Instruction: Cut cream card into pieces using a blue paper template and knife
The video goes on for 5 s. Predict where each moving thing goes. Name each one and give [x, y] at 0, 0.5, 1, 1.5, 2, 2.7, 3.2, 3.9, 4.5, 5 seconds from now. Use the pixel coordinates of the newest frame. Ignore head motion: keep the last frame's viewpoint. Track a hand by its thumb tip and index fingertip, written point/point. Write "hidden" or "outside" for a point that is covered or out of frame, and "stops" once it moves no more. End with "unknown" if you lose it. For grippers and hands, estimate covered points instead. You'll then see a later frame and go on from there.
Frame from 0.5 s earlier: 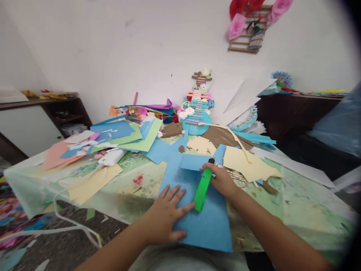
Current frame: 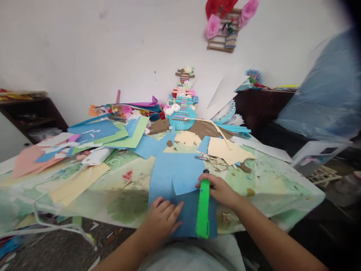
green utility knife: [204, 205] [206, 202] [195, 203] [187, 208] [176, 195] [174, 195] [174, 194] [174, 193] [214, 147] [203, 152]
small blue paper template: [187, 182] [189, 173] [183, 178] [173, 181] [171, 188] [169, 192] [169, 191] [169, 191] [174, 194] [174, 193]
large blue card sheet: [182, 197] [189, 201] [196, 214] [196, 205] [194, 198] stops
left hand: [180, 217]/[182, 203] [171, 213]/[170, 188] [170, 208]/[168, 194] [165, 198]/[164, 188] [165, 199]/[166, 189] [163, 189]/[164, 181] [163, 188]/[164, 181] [165, 184]/[164, 184] [181, 187]/[178, 177] [180, 187]/[179, 178]
right hand: [205, 189]/[199, 182] [208, 186]/[202, 180] [197, 187]/[187, 187] [187, 191]/[177, 193] [176, 181]/[169, 179] [175, 180]/[169, 179] [174, 180]/[169, 180] [175, 180]/[170, 179] [194, 147]/[193, 148] [185, 152]/[185, 153]

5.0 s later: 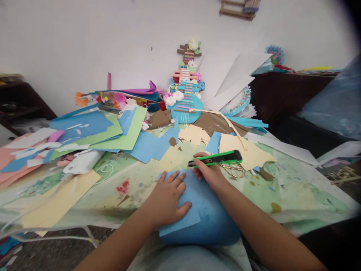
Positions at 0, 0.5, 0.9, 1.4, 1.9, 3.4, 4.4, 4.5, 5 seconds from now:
green utility knife: [217, 159] [215, 163] [214, 162] [217, 166] [215, 167] [225, 182] [239, 211] [240, 211] [243, 229]
left hand: [190, 204]/[186, 189] [190, 207]/[185, 190] [191, 208]/[186, 187] [191, 207]/[188, 185] [191, 205]/[187, 184] [189, 202]/[186, 179] stops
right hand: [195, 159]/[193, 157] [188, 166]/[192, 165] [188, 166]/[191, 164] [188, 166]/[192, 165] [188, 167]/[191, 166] [192, 183]/[197, 183] [196, 198]/[202, 198] [197, 199]/[203, 199] [200, 211]/[205, 211]

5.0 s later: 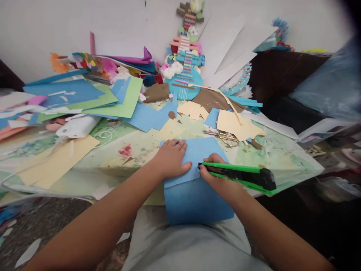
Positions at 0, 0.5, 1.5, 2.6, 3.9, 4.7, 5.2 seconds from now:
green utility knife: [240, 175] [238, 190] [218, 151] [214, 143] [220, 136] [232, 146] [217, 163]
small blue paper template: [180, 166] [180, 165] [163, 163] [146, 147] [148, 147] [145, 135] [143, 125]
large blue card sheet: [197, 184] [197, 184] [195, 182] [191, 181] [194, 174] [186, 155] [182, 158]
left hand: [191, 163]/[187, 144] [190, 163]/[187, 144] [171, 162]/[168, 148] [187, 156]/[193, 144] [174, 160]/[167, 139] [144, 156]/[153, 131] [184, 149]/[179, 144]
right hand: [202, 167]/[207, 167] [204, 175]/[210, 178] [201, 144]/[201, 134] [202, 143]/[199, 132] [209, 137]/[209, 125] [224, 142]/[231, 132] [206, 153]/[204, 143]

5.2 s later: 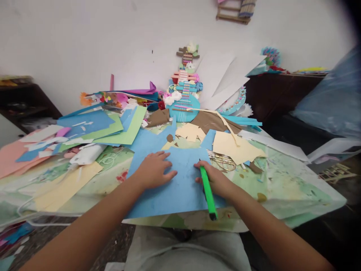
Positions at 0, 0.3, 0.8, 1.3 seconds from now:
green utility knife: [208, 191] [205, 199] [223, 182] [205, 140]
left hand: [175, 175]/[173, 169] [174, 175]/[176, 162] [171, 170]/[172, 157] [173, 170]/[174, 154]
right hand: [196, 179]/[195, 168] [196, 183]/[193, 173] [200, 162]/[200, 154] [186, 141]/[187, 142]

